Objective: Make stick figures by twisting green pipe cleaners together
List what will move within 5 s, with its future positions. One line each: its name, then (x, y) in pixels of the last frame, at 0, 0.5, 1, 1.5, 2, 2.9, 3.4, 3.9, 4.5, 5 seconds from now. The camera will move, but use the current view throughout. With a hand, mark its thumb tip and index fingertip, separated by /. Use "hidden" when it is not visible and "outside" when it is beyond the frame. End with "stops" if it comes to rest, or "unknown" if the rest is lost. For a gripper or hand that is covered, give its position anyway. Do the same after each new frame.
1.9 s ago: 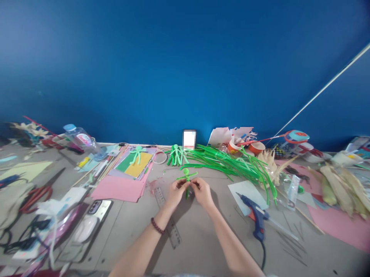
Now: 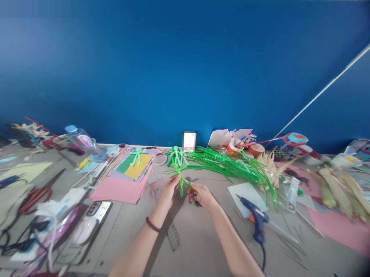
green pipe cleaner stick figure: (180, 178) (181, 178) (182, 179) (189, 183) (184, 181) stops
long green pipe cleaner: hidden hidden hidden hidden hidden hidden (209, 142) (214, 158) (213, 164) (206, 168)
left hand: (181, 177)/(180, 175) (182, 178)/(182, 177) (182, 179)/(183, 177) (189, 183)/(192, 184) (186, 181)/(185, 180) (180, 176)/(181, 176) (179, 179)/(181, 177) (183, 179)/(185, 175) (185, 182)/(185, 176) (186, 181)/(184, 178)
right hand: (191, 183)/(188, 189) (188, 186)/(189, 190) (191, 182)/(189, 181) (196, 181)/(193, 180) (203, 173)/(200, 172) (193, 149)/(191, 150) (220, 126)/(216, 124) (251, 140)/(245, 140) (242, 146)/(237, 147) (217, 152)/(219, 145)

